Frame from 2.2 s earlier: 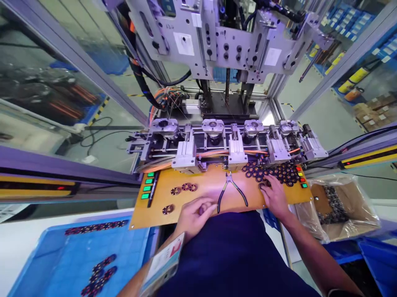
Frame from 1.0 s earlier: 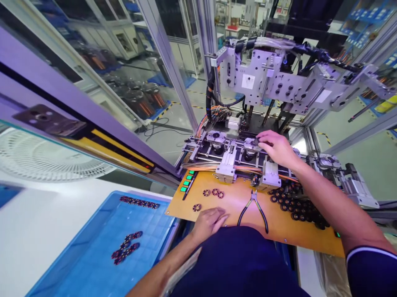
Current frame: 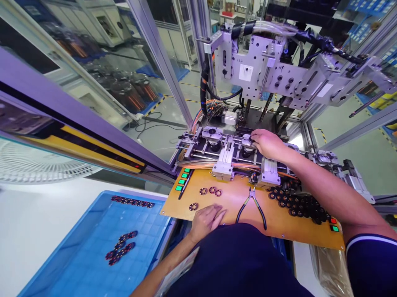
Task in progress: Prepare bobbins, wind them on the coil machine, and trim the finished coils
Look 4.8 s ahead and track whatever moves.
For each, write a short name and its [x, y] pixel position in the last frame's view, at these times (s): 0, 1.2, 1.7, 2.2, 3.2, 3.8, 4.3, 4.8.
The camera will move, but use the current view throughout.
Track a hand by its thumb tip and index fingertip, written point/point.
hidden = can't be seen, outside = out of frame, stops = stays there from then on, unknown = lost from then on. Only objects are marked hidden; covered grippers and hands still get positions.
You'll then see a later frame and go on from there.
black ring bobbin: hidden [267, 206] [253, 213] [296, 146] [290, 148] stops
black ring bobbin: hidden hidden hidden hidden hidden hidden [312, 205] [279, 216]
left hand: [223, 212]/[223, 211] [257, 221]/[258, 211] [252, 221]/[251, 210] [229, 213]/[230, 210] [229, 213]/[230, 210] [230, 214]/[230, 211] [232, 216]/[231, 211] [265, 224]/[268, 214]
right hand: [256, 144]/[251, 144] [271, 212]/[265, 210] [258, 218]/[253, 220] [301, 148]/[295, 149] [303, 157]/[289, 149] [306, 159]/[293, 149] [302, 205]/[296, 198] [278, 220]/[274, 217]

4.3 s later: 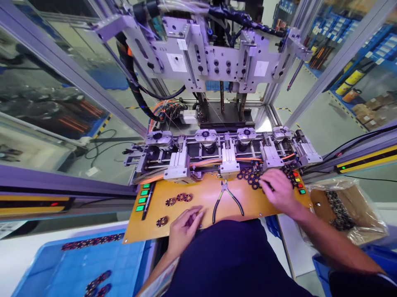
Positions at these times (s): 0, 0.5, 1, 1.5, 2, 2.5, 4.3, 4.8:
black ring bobbin: [262, 181] [240, 200] [218, 210] [292, 127] [288, 127] [285, 128] [267, 131] hidden
copper-wound coil: [162, 221] [162, 221] [162, 221] [162, 221] [162, 221] [162, 221] [151, 226] [148, 227]
left hand: [202, 215]/[202, 211] [230, 212]/[234, 202] [223, 214]/[225, 204] [204, 217]/[204, 211] [205, 215]/[204, 209] [205, 214]/[204, 209] [155, 227]/[142, 218] [151, 229]/[119, 227]
right hand: [262, 182]/[255, 178] [245, 203]/[240, 202] [222, 215]/[219, 217] [291, 130]/[288, 131] [287, 130]/[282, 132] [286, 131]/[280, 132] unknown

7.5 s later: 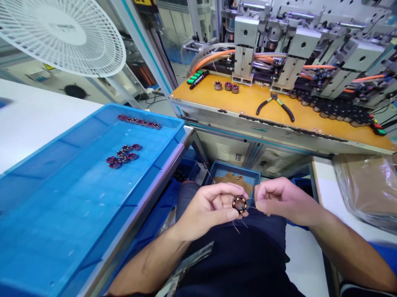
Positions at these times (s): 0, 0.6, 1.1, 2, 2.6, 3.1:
copper-wound coil: [239, 205] [256, 227] [251, 220] [247, 227] [247, 227] [252, 214]
left hand: [239, 216]/[242, 195] [253, 241]/[260, 221] [250, 235]/[255, 216] [249, 254]/[254, 220] [244, 247]/[255, 221] [252, 235]/[254, 203]
right hand: [250, 210]/[260, 210] [255, 223]/[252, 211] [257, 221]/[263, 222] [265, 238]/[268, 248] [263, 235]/[260, 233] [266, 218]/[262, 225]

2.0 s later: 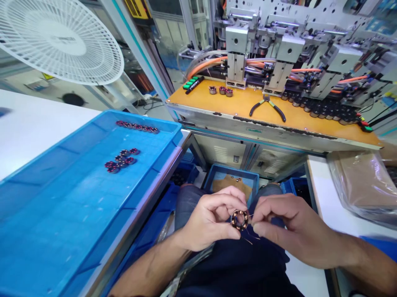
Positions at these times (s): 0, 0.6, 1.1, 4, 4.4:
copper-wound coil: [239, 219] [239, 219] [244, 208] [223, 195] [226, 189]
left hand: [240, 243]/[245, 212] [235, 236]/[247, 213] [245, 227]/[247, 198] [227, 214]/[220, 192] [225, 203]/[217, 192]
right hand: [256, 229]/[259, 238] [254, 225]/[250, 223] [257, 210]/[253, 216] [233, 198]/[238, 197] [230, 198]/[237, 202]

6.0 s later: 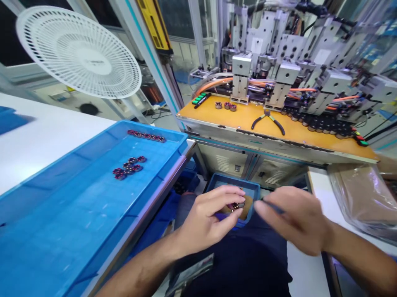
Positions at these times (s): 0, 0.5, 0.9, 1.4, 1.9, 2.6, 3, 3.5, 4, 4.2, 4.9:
green-and-black cutting pliers: [267, 118] [267, 118] [268, 124] [269, 221] [242, 217] [244, 218] [251, 215] [244, 219] [243, 218] [245, 219] [273, 115]
copper-wound coil: [234, 204] [230, 200] [209, 191] [218, 186] [219, 193] [220, 192] [223, 195] [222, 197] [220, 197] [220, 198] [155, 211]
left hand: [239, 212]/[247, 204] [229, 212]/[236, 208] [211, 200]/[214, 196] [217, 195]/[221, 189] [219, 203]/[223, 195] [219, 202]/[223, 194] [220, 208]/[207, 200] [219, 210]/[206, 201] [218, 210]/[206, 201] [217, 210]/[208, 200] [150, 212]/[159, 201]
right hand: [271, 210]/[261, 211] [258, 131]/[262, 126] [263, 138]/[266, 121] [270, 254]/[264, 215] [247, 247]/[241, 207] [244, 237]/[231, 221] [261, 243]/[251, 207] [257, 246]/[247, 207] [250, 246]/[236, 209] [251, 247]/[232, 219] [271, 127]/[274, 114]

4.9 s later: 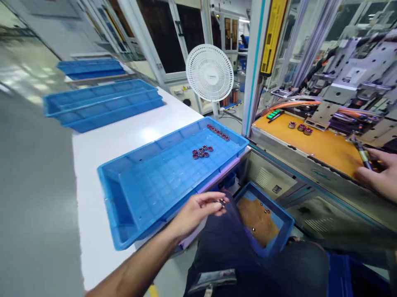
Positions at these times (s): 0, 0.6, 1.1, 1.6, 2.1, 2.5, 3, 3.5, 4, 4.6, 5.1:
green-and-black cutting pliers: [364, 155] [348, 155] [347, 151] [358, 155] [351, 156] stops
copper-wound coil: [221, 203] [194, 160] stops
copper-wound coil: [292, 125] [292, 125] [291, 126] [297, 141] [308, 215] [308, 228] [308, 238] [314, 254] [312, 264] [326, 293] [315, 277]
left hand: [221, 203]/[224, 194] [203, 157]/[198, 152] [300, 131]/[294, 113] [311, 154]/[294, 128] [304, 222]/[313, 185] [298, 237]/[311, 204] [302, 249]/[315, 210] [318, 281]/[328, 252] [316, 278]/[322, 261] outside/[331, 296] [319, 295]/[329, 276]
right hand: [357, 169]/[365, 154] [347, 160]/[349, 155] [341, 156]/[345, 153] [353, 154]/[357, 152] [360, 268]/[329, 256] [329, 258]/[332, 245] [325, 253]/[321, 249] [328, 264]/[333, 276] [330, 278]/[333, 288] [319, 274]/[327, 282] [328, 277]/[330, 291]

